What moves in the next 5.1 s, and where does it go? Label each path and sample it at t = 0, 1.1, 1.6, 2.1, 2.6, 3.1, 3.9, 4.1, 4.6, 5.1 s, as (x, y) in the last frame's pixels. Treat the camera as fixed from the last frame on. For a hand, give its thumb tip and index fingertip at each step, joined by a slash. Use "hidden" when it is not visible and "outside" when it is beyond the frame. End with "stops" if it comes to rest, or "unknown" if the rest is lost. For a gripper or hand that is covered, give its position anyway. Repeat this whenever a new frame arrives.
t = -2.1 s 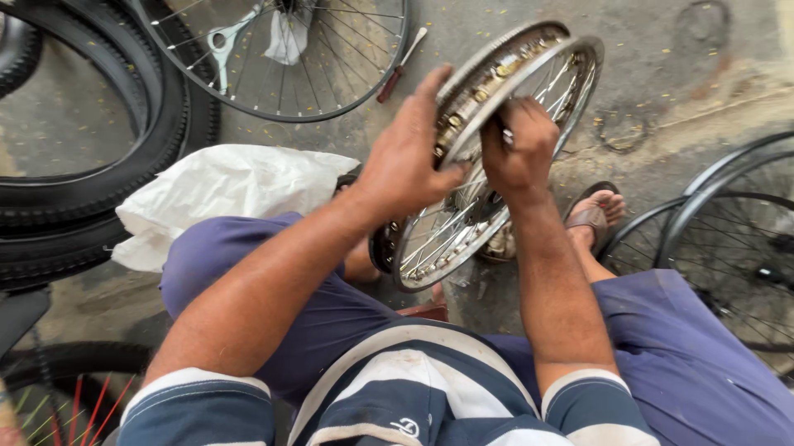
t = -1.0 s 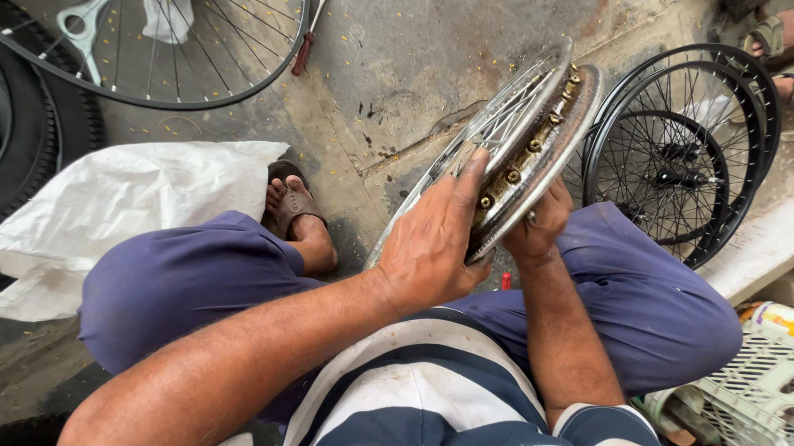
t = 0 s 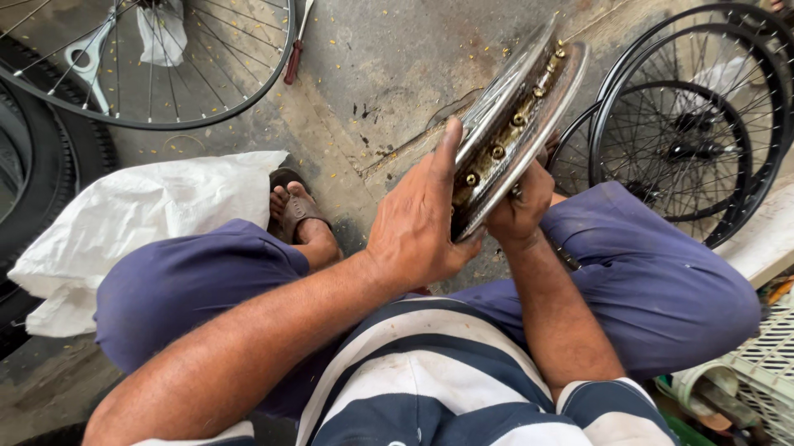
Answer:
chrome spoked wheel: (502, 142) (406, 139) (410, 127) stops
small metal spoke wrench: (516, 191) (414, 69) (355, 125) (395, 69) (377, 63) (378, 65) (375, 65) (348, 119) (392, 69) (374, 66)
left hand: (475, 235)/(442, 115) (344, 113)/(335, 51) (325, 65)/(332, 55) (321, 71)/(327, 62) (314, 69)/(326, 63) (316, 67)/(329, 63) (319, 66)/(329, 63) stops
right hand: (485, 165)/(492, 144) (426, 51)/(422, 41) (353, 122)/(357, 114) (388, 55)/(383, 53) (388, 45)/(378, 35) (398, 44)/(391, 38) (392, 45)/(385, 37) (353, 103)/(357, 92) (389, 61)/(391, 45) (394, 43)/(388, 32)

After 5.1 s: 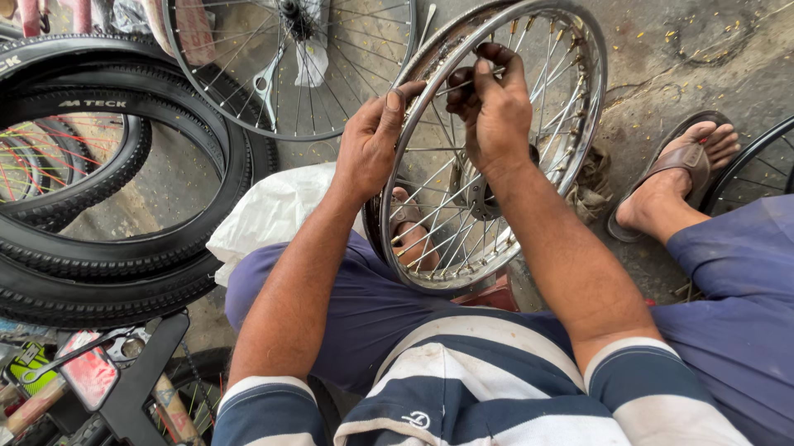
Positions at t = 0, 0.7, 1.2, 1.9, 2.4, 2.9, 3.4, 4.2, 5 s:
chrome spoked wheel: (488, 146) (489, 147) (490, 147) (494, 154) (538, 115) (524, 104) (509, 103) (495, 99) (499, 96)
small metal spoke wrench: (466, 83) (466, 86) (472, 88) (505, 58) (478, 79) (446, 102) (497, 76) (460, 80) (460, 48)
left hand: (397, 97)/(418, 88) (401, 97)/(423, 85) (403, 95)/(425, 87) (445, 137)/(432, 90) (444, 168)/(422, 95) (443, 124)/(422, 77) (427, 121)/(403, 81) (415, 105)/(395, 81) (409, 91)/(398, 77)
right hand: (487, 59)/(485, 46) (479, 72)/(478, 54) (496, 71)/(489, 56) (494, 57)/(485, 60) (455, 96)/(466, 100) (440, 108)/(442, 84) (497, 50)/(489, 41) (462, 72)/(467, 57) (460, 29)/(456, 14)

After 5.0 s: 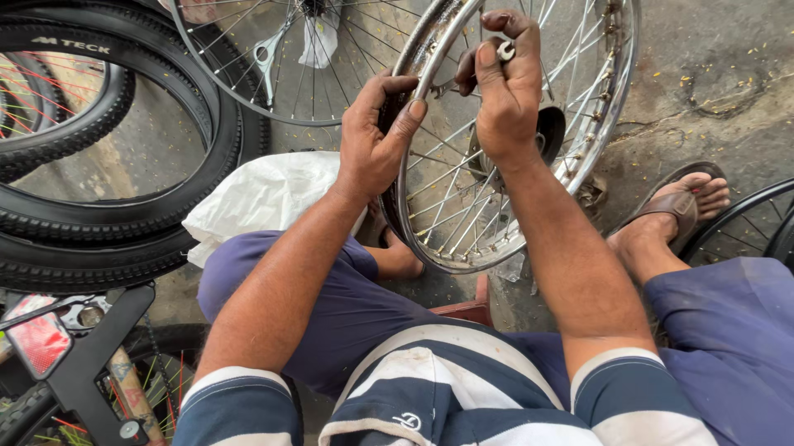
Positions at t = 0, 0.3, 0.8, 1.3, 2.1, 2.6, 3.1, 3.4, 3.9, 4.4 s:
chrome spoked wheel: (514, 124) (512, 123) (511, 120) (513, 121) (546, 150) (556, 158) (574, 161) (585, 174) (588, 178) (552, 158)
small metal spoke wrench: (481, 66) (476, 71) (478, 67) (474, 140) (578, 161) (593, 191) (599, 207) (615, 231) (610, 229) (593, 182)
left hand: (422, 103)/(412, 84) (420, 105)/(410, 85) (412, 102)/(410, 86) (414, 103)/(411, 88) (538, 185)/(479, 70) (542, 209)/(481, 92) (553, 236)/(507, 108) (560, 262)/(516, 132) (556, 257)/(516, 129) (517, 191)/(509, 125)
right hand: (485, 46)/(483, 29) (472, 57)/(472, 40) (484, 45)/(480, 30) (461, 116)/(461, 109) (532, 143)/(543, 122) (550, 155)/(582, 144) (559, 178)/(572, 158) (578, 189)/(596, 173) (562, 196)/(580, 181) (576, 169)/(580, 155)

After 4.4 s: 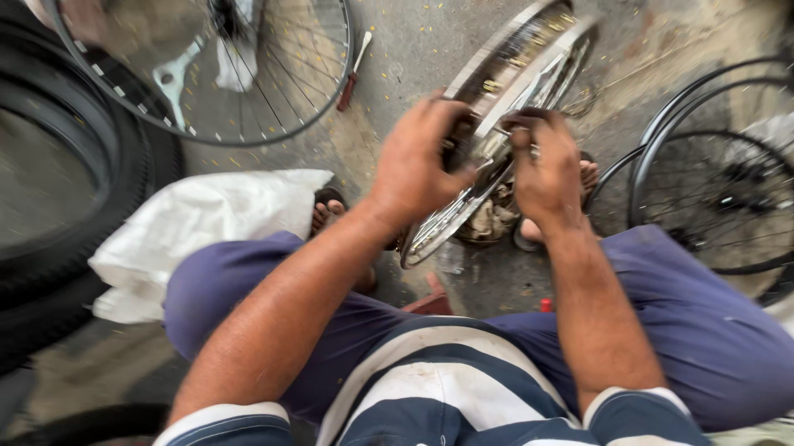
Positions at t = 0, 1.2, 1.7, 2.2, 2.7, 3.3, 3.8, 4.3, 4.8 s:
chrome spoked wheel: (499, 130) (470, 114) (465, 113) (471, 113) (470, 114) (471, 116) (451, 129) stops
small metal spoke wrench: (531, 146) (449, 90) (434, 142) (403, 134) (446, 94) (442, 86) (462, 91) (426, 81) (438, 93)
left hand: (474, 163)/(464, 104) (402, 116)/(386, 91) (388, 100)/(383, 91) (386, 99)/(383, 90) (386, 99)/(386, 92) (389, 95)/(389, 87) (388, 138)/(389, 56) (399, 131)/(388, 68) (398, 125)/(384, 73)
right hand: (519, 135)/(515, 129) (449, 83)/(454, 75) (415, 133)/(428, 118) (402, 134)/(406, 124) (426, 86)/(429, 79) (442, 75)/(438, 65) (470, 81)/(462, 72) (442, 64)/(434, 56) (430, 82)/(431, 76)

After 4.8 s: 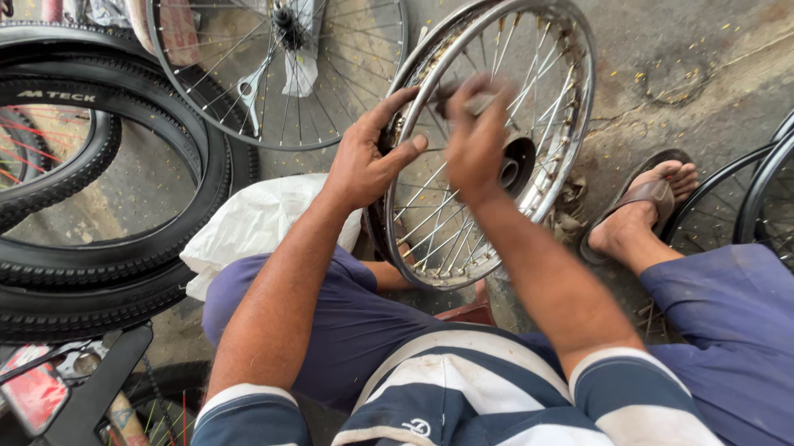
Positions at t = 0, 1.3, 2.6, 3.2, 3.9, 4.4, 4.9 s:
chrome spoked wheel: (484, 142) (480, 143) (473, 144) (473, 143) (465, 143) stops
small metal spoke wrench: (471, 104) (424, 137) (442, 136) (440, 118) (449, 89) (452, 101) (450, 97)
left hand: (423, 142)/(413, 87) (412, 113)/(415, 84) (396, 107)/(403, 86) (392, 109)/(401, 88) stops
right hand: (462, 93)/(464, 86) (437, 128)/(438, 113) (434, 128)/(438, 111) (444, 117)/(450, 94) (480, 54)/(469, 49) (468, 88)/(462, 82) (452, 87)/(446, 84)

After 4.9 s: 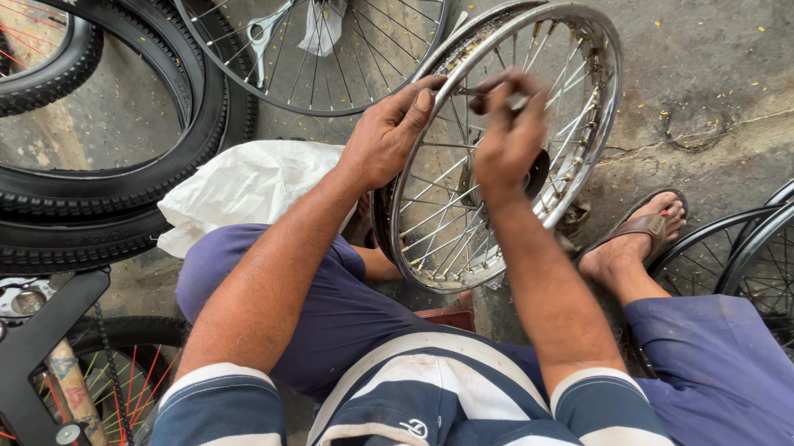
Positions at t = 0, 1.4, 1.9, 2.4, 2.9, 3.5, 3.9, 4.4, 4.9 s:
chrome spoked wheel: (499, 146) (501, 147) (501, 146) (500, 146) (501, 145) (504, 147) (502, 151) (501, 160) (506, 172)
small metal spoke wrench: (494, 97) (490, 85) (494, 84) (483, 94) (485, 83) (486, 84) (489, 87) (504, 114) (522, 99)
left hand: (429, 98)/(440, 80) (427, 94)/(439, 79) (429, 93)/(442, 75) (427, 92)/(441, 78) (425, 94)/(439, 79) (431, 94)/(444, 77) (429, 100)/(440, 83) (449, 127)/(426, 70) (430, 165)/(459, 77)
right hand: (499, 87)/(492, 82) (518, 68)/(505, 59) (528, 61)/(516, 54) (490, 84)/(486, 80) (517, 63)/(503, 54) (515, 58)/(501, 48) (520, 66)/(503, 58) (545, 106)/(543, 93) (550, 87)/(541, 75)

